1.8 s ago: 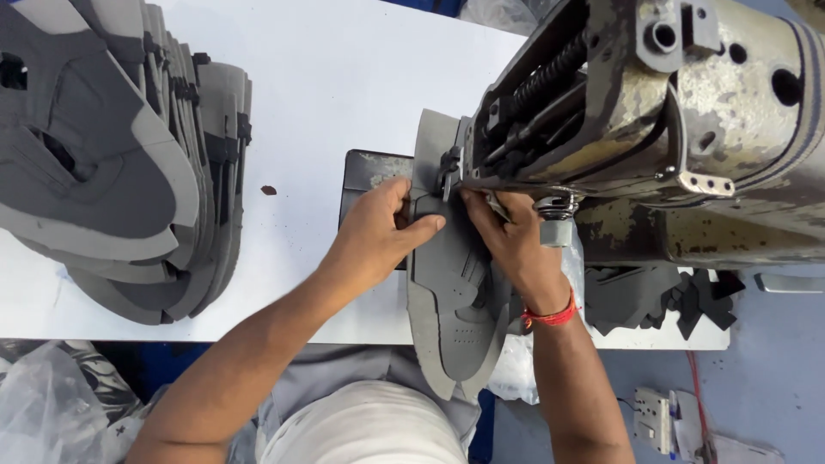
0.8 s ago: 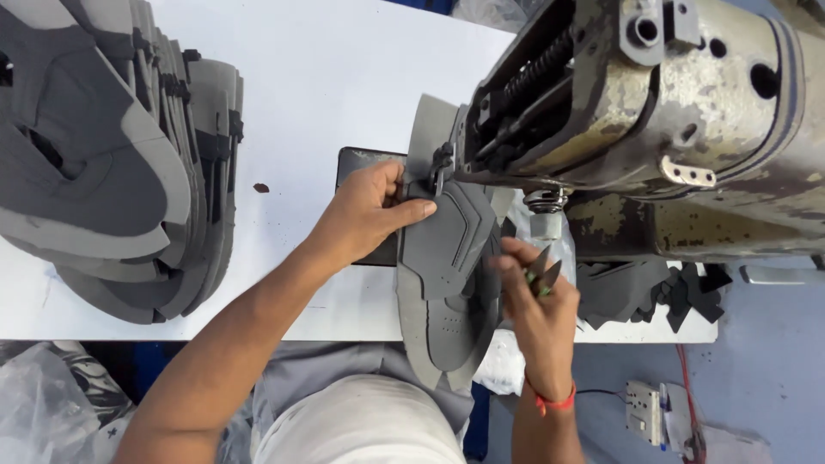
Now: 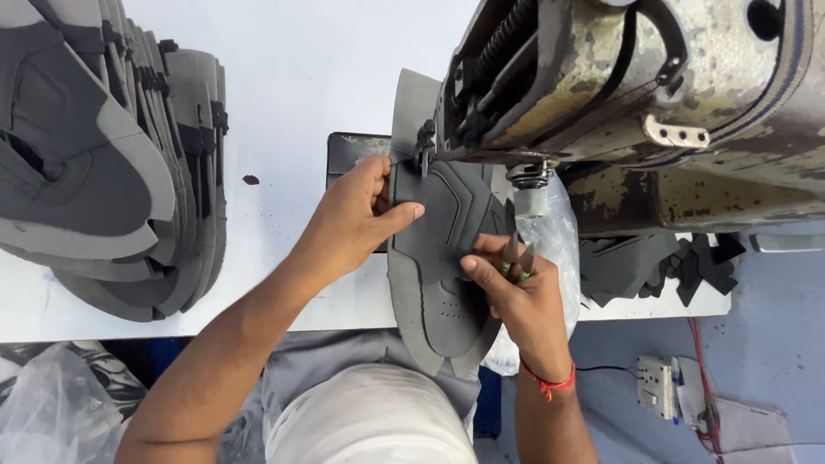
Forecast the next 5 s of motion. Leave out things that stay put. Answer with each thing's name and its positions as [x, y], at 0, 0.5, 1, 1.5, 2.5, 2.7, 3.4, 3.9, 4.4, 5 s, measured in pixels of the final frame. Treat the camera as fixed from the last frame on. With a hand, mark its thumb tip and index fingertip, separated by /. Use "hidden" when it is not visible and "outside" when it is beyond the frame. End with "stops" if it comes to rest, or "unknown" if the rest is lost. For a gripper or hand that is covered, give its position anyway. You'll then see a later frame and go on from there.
grey two-tone shoe upper: [438, 235] [434, 235] [438, 221] [448, 200] [421, 202] [408, 195] [404, 192] [407, 188] [422, 207] [418, 187]
green-handled thread snips: [517, 260] [500, 273] [506, 244] [511, 207] [481, 216] [480, 215] [487, 205] [445, 277] [486, 271] [503, 252]
left hand: [418, 210]/[397, 189] [406, 240]/[391, 186] [409, 219]/[395, 174] [416, 183]/[400, 152] [414, 194]/[422, 121] [409, 183]/[435, 114] [402, 167]/[423, 103] [406, 163]/[413, 111] [418, 161]/[412, 135] [406, 190]/[400, 154]
right hand: [470, 261]/[474, 244] [457, 268]/[481, 225] [463, 241]/[486, 201] [462, 210]/[486, 178] [437, 206]/[452, 219] [445, 210]/[459, 216] [455, 184]/[458, 171] [467, 253]/[443, 265] [451, 249]/[461, 264] [509, 213]/[528, 205]

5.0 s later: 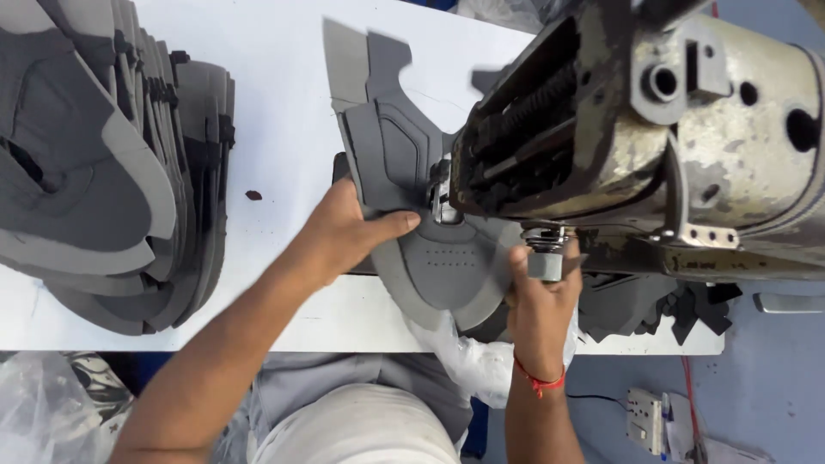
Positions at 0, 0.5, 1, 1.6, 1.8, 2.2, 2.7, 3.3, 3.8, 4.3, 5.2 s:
grey two-tone shoe upper: [425, 213] [427, 207] [421, 190] [396, 187] [388, 198] [389, 196] [375, 163] [376, 181] stops
grey two-tone shoe upper: [67, 157] [67, 157] [67, 157] [67, 157] [67, 157] [67, 157] [67, 157] [67, 157] [67, 157] [67, 157] outside
green-handled thread snips: [508, 288] [525, 272] [514, 281] [521, 268] [524, 263] [512, 288] [498, 315] [484, 342] [540, 325] [509, 357] [473, 366]
small dark angled fabric strip: hidden hidden hidden hidden hidden hidden hidden hidden [489, 294] [441, 321] [405, 330]
left hand: [415, 219]/[411, 179] [422, 212]/[417, 176] [420, 206]/[413, 167] [408, 221]/[403, 200] [415, 230]/[408, 223] [413, 223]/[408, 220] [412, 192]/[415, 189] [385, 281]/[377, 287] [412, 348]/[413, 327] [455, 340]/[451, 333] outside
right hand: [517, 250]/[537, 242] [476, 252]/[508, 216] [460, 262]/[488, 228] [506, 234]/[518, 231] [487, 237]/[504, 219] [489, 229]/[499, 218] [502, 219]/[501, 213] [465, 333]/[477, 315] [517, 304]/[528, 306] [482, 347]/[484, 333] [441, 360]/[436, 348]

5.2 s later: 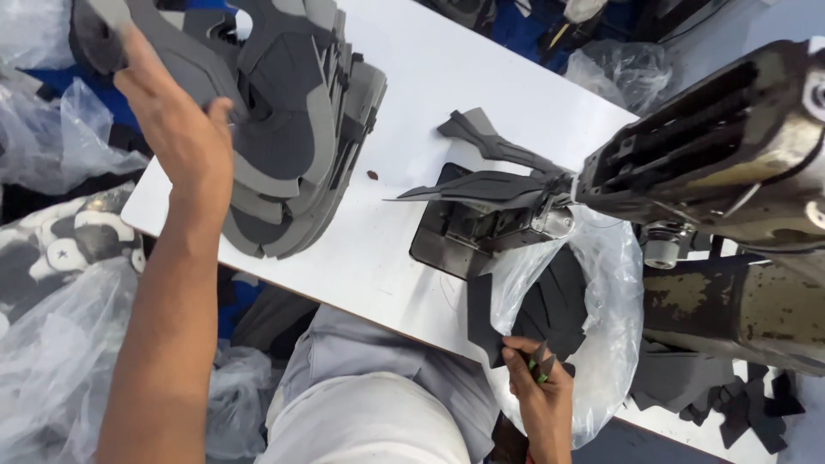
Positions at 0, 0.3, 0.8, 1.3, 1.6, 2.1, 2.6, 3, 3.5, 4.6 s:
grey two-tone shoe upper: [213, 84] [218, 114] [498, 326] [501, 322] [507, 319] [502, 314] [490, 310] [486, 313] [484, 314] [496, 324]
green-handled thread snips: [539, 366] [490, 359] [554, 390] [627, 426] [512, 386] [505, 378] [537, 374] [524, 375] [520, 371] [582, 399]
small dark angled fabric strip: [481, 318] [430, 324] [531, 338] [648, 355] [473, 336] [466, 328] [455, 320] [449, 318] stops
left hand: [234, 102]/[130, 43] [206, 119]/[111, 33] [432, 318]/[439, 278] [467, 307]/[475, 290] [463, 309]/[455, 321] [464, 319]/[452, 323] [460, 333]/[464, 309] [457, 329]/[456, 304] [456, 331]/[455, 313] [478, 341]/[471, 334]
right hand: [509, 353]/[506, 342] [464, 352]/[456, 343] [524, 371]/[522, 350] [621, 392]/[631, 378] [493, 366]/[496, 351] [475, 361]/[479, 346] [506, 356]/[502, 342] [497, 365]/[495, 339] [484, 361]/[494, 343] [546, 374]/[564, 360]

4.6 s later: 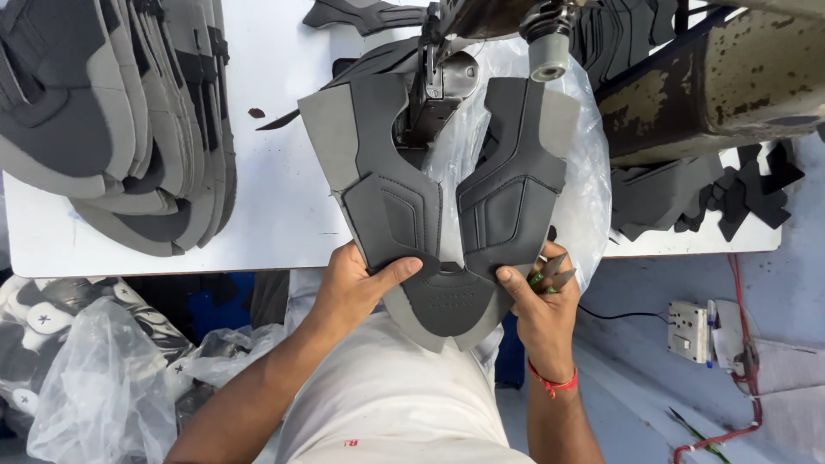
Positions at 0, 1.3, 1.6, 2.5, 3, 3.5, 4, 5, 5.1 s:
grey two-tone shoe upper: [445, 232] [427, 223] [448, 230] [463, 236] [459, 223] [457, 202] [458, 163] [468, 121] [466, 114]
green-handled thread snips: [548, 277] [492, 270] [508, 289] [522, 296] [519, 283] [511, 268] [517, 226] [537, 143] [535, 135]
small dark angled fabric strip: [376, 247] [390, 251] [407, 264] [424, 263] [424, 253] [420, 235] [422, 193] [437, 120] [434, 111]
left hand: [416, 263]/[412, 257] [427, 276]/[428, 262] [437, 287]/[436, 272] [437, 226]/[403, 235] [424, 196]/[403, 205] [425, 170]/[405, 175] [430, 123]/[409, 130] [429, 128]/[413, 80] [427, 120]/[413, 72]
right hand: [503, 267]/[520, 244] [449, 275]/[456, 248] [463, 289]/[473, 264] [474, 291]/[491, 268] [474, 282]/[492, 251] [466, 266]/[505, 209] [466, 226]/[510, 167] [481, 153]/[518, 90] [479, 144]/[517, 75]

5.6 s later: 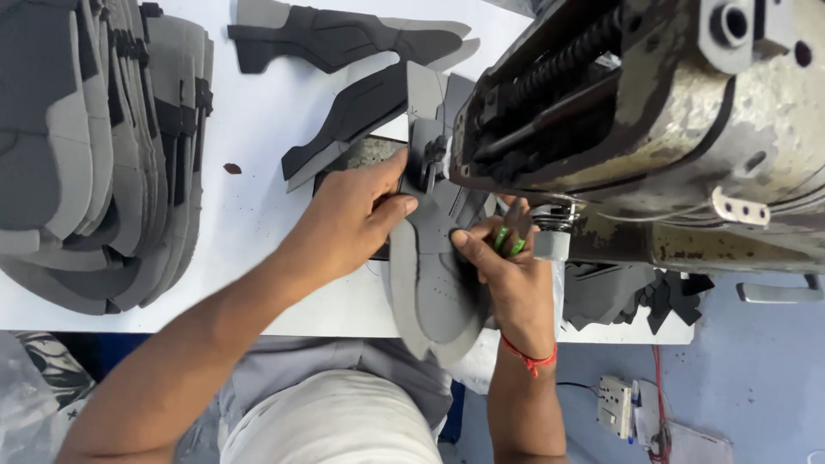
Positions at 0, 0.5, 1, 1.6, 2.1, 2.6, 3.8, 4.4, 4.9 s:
grey two-tone shoe upper: [441, 222] [423, 207] [409, 205] [430, 207] [425, 218] [435, 217] [438, 172] [432, 172] [400, 188]
green-handled thread snips: [511, 236] [485, 231] [489, 225] [510, 224] [450, 290] [484, 290] hidden [519, 255] [546, 288]
left hand: [415, 202]/[408, 163] [426, 161]/[455, 155] [424, 213]/[412, 159] [423, 203]/[418, 148] [424, 180]/[435, 125] [426, 175]/[437, 119] [425, 184]/[408, 130] [419, 183]/[407, 134] [296, 112]/[250, 58]
right hand: [459, 237]/[491, 190] [431, 228]/[463, 187] [445, 217]/[465, 179] [467, 208]/[480, 181] [419, 281]/[415, 274] [452, 268]/[461, 285] [497, 214]/[506, 223] [480, 237]/[485, 257] [576, 258]/[540, 255]

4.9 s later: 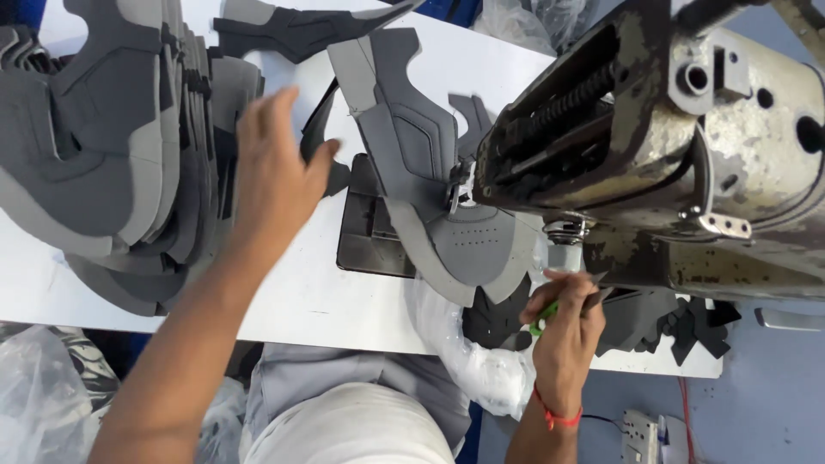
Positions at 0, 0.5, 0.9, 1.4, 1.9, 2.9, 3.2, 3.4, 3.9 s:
grey two-tone shoe upper: [316, 36] [227, 144] [251, 166] [298, 45] [397, 102] stops
grey two-tone shoe upper: [438, 187] [438, 187] [438, 187] [438, 187] [416, 226] [398, 185] [394, 180] [390, 177] [419, 181]
green-handled thread snips: [557, 311] [485, 338] [321, 252] [377, 336] [530, 311] [530, 269] [578, 318] [553, 345] [557, 320]
left hand: [333, 143]/[299, 98] [200, 76]/[182, 10] [161, 248]/[119, 177] [210, 90]/[218, 33] [420, 281]/[424, 289] [437, 207]/[436, 214] [435, 199]/[434, 210] [413, 202]/[413, 244] [130, 182]/[123, 185]
right hand: [586, 283]/[551, 279] [463, 333]/[473, 314] [269, 254]/[320, 220] [333, 340]/[360, 295] [501, 287]/[536, 244] [505, 247]/[503, 240] [556, 301]/[550, 294] [536, 321]/[541, 311] [556, 319]/[564, 307]

